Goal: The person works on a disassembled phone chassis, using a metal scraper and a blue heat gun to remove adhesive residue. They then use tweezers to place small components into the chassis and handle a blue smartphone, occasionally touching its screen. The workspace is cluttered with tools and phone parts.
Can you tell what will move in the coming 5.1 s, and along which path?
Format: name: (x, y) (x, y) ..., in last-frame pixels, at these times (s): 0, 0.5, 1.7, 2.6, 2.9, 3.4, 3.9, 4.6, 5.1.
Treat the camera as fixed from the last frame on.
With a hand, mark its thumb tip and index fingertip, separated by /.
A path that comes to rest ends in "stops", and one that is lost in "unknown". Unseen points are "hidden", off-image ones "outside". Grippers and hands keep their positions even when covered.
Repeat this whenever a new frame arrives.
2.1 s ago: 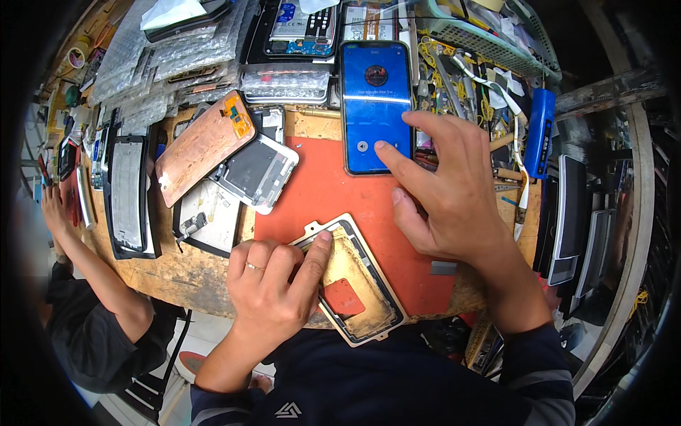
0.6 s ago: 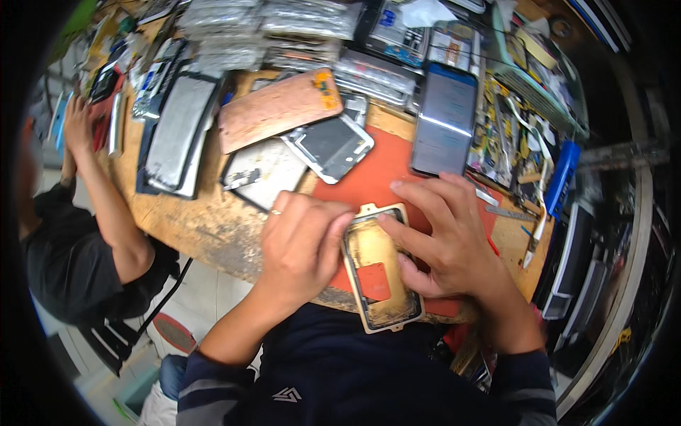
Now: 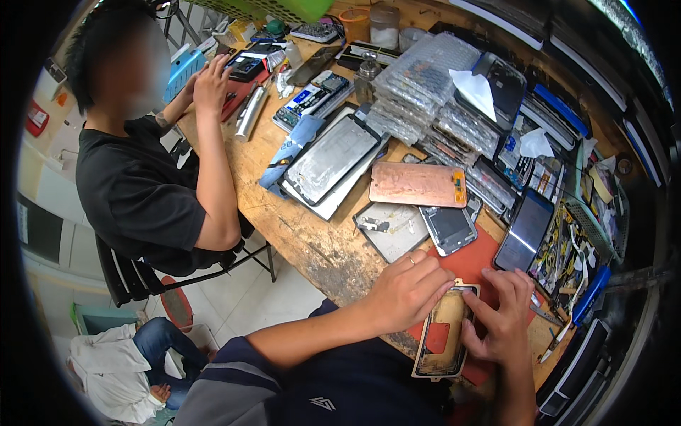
left hand: (445, 287)/(448, 279) (433, 288)/(441, 282) (420, 276)/(413, 274) (405, 368)/(419, 360) (404, 358)/(416, 351) (403, 343)/(409, 341) (395, 296)/(396, 287) (411, 304)/(419, 301) (410, 300)/(413, 298)
right hand: (466, 326)/(470, 297) (476, 319)/(487, 291) (465, 314)/(469, 302) (468, 301)/(470, 300) (479, 305)/(483, 298) (465, 319)/(474, 310) (533, 281)/(535, 269) (537, 231)/(538, 197) (546, 268)/(550, 236)

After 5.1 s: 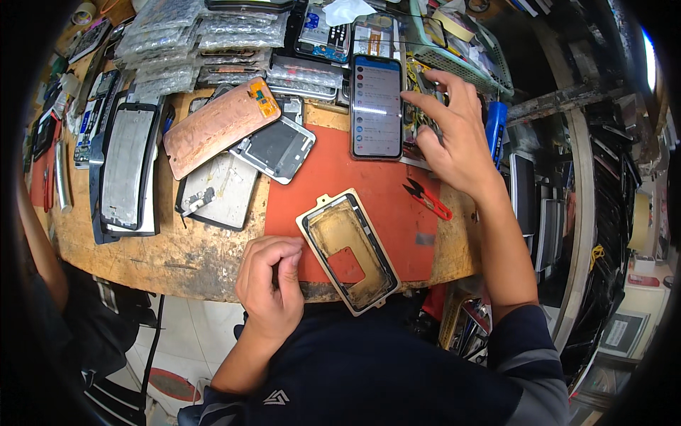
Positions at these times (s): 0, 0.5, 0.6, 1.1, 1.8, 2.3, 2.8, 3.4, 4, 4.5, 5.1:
left hand: (293, 249)/(292, 247) (293, 248)/(290, 243) (295, 248)/(292, 243) (300, 250)/(300, 240) (302, 251)/(302, 241) (323, 247)/(316, 235) (325, 244)/(320, 230) (323, 242)/(318, 230) (324, 243)/(318, 231) (322, 242)/(316, 230) (384, 95)/(385, 86)
right hand: (425, 131)/(412, 96) (408, 128)/(395, 98) (408, 134)/(395, 105) (412, 144)/(398, 113) (412, 124)/(398, 89) (428, 120)/(411, 84) (427, 121)/(413, 85) (425, 122)/(412, 85) (425, 122)/(411, 84) (444, 107)/(439, 58) (455, 111)/(460, 82)

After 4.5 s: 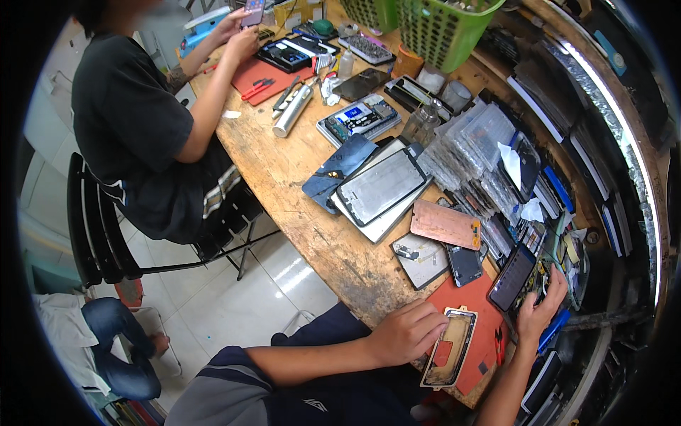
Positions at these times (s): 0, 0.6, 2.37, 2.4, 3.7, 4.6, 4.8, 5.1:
smartphone with lit blue screen: (512, 278) (512, 278) (501, 275) (502, 275) (519, 301) (518, 300) (513, 298) (514, 295)
left hand: (441, 329)/(444, 320) (529, 273)/(533, 269) (496, 258)/(490, 259) (496, 258)/(490, 259) (510, 271)/(508, 274) (509, 275)/(509, 276) (508, 278)/(506, 280) (512, 282)/(510, 280)
right hand: (538, 297)/(554, 266) (542, 302)/(556, 286) (510, 303)/(520, 284) (509, 302)/(520, 282) (536, 296)/(530, 292) (542, 295)/(533, 284) (533, 292)/(529, 279) (533, 293)/(538, 282)

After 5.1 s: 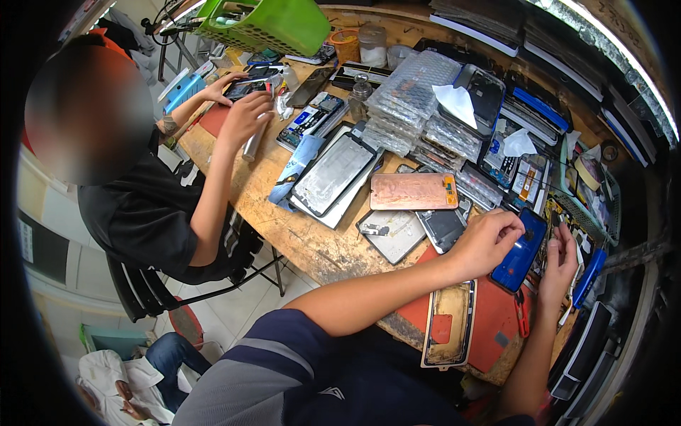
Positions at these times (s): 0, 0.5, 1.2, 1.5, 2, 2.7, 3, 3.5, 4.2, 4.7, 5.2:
left hand: (517, 233)/(516, 231) (516, 253)/(518, 246) (520, 255)/(525, 244) (521, 254)/(530, 239) (521, 252)/(530, 234) (516, 252)/(523, 223) (513, 236)/(517, 212) (513, 238)/(515, 233) (513, 235)/(513, 230) (510, 240)/(511, 233) (509, 246)/(508, 240)
right hand: (554, 238)/(559, 224) (526, 256)/(529, 249) (525, 256)/(528, 258) (527, 254)/(529, 256) (526, 256)/(529, 258) (520, 251)/(521, 250) (536, 244)/(534, 244) (533, 247)/(529, 245) (550, 240)/(546, 239) (529, 245)/(528, 246) (518, 252)/(519, 251)

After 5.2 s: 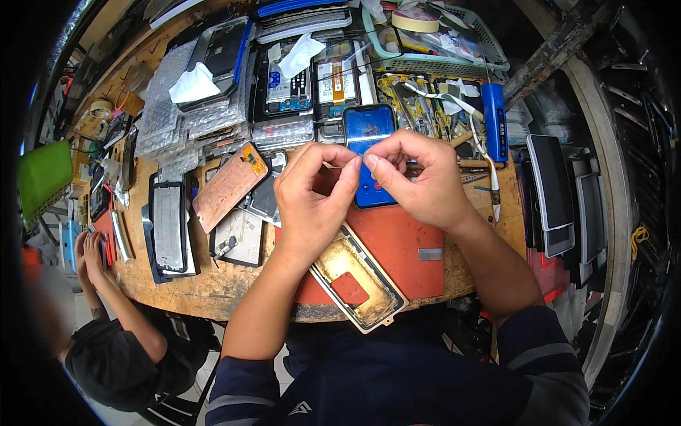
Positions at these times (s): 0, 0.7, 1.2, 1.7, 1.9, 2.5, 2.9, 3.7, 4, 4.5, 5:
metal tweezers: hidden (473, 178) (473, 178) (463, 180) (459, 181) (447, 183) (433, 129) (459, 139) (456, 139) (456, 140) (468, 135)
left hand: (356, 164)/(347, 159) (354, 162)/(345, 157) (349, 165)/(342, 162) (338, 157)/(337, 154) (331, 155)/(330, 150) (309, 144)/(306, 139) (319, 147)/(317, 144) (358, 173)/(359, 168) (360, 175)/(362, 169) (357, 175)/(360, 169) (351, 174)/(354, 170)
right hand: (367, 164)/(369, 161) (365, 163)/(365, 160) (360, 166)/(356, 162) (429, 188)/(440, 181) (431, 217)/(442, 201) (460, 174)/(453, 170) (425, 143)/(421, 126) (412, 145)/(421, 131) (411, 147)/(420, 135) (409, 149)/(419, 137) (427, 131)/(435, 128)

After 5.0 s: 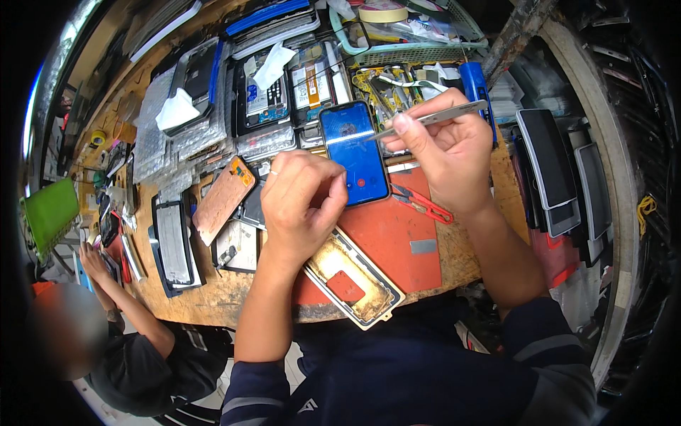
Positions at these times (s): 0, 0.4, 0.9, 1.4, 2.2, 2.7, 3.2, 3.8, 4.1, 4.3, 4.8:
metal tweezers: (428, 120) (419, 207) (325, 286) (325, 284) (325, 282) (325, 283) (324, 282) (375, 274) (435, 258) (464, 250) (472, 249)
left hand: (332, 174)/(332, 171) (272, 319)/(266, 315) (287, 288)/(279, 291) (284, 293)/(283, 291) (293, 279)/(289, 273) (316, 274)/(310, 254) (319, 275)/(312, 252) (314, 274)/(309, 252) (317, 272)/(312, 248) (315, 272)/(310, 250) (296, 269)/(296, 253)
right hand: (398, 122)/(407, 117) (408, 196)/(420, 192) (343, 291)/(362, 301) (336, 293)/(354, 304) (338, 293)/(349, 299) (339, 293)/(347, 297) (337, 296)/(349, 297) (380, 271)/(383, 269) (429, 250)/(438, 245) (457, 240)/(462, 233) (466, 244)/(471, 237)

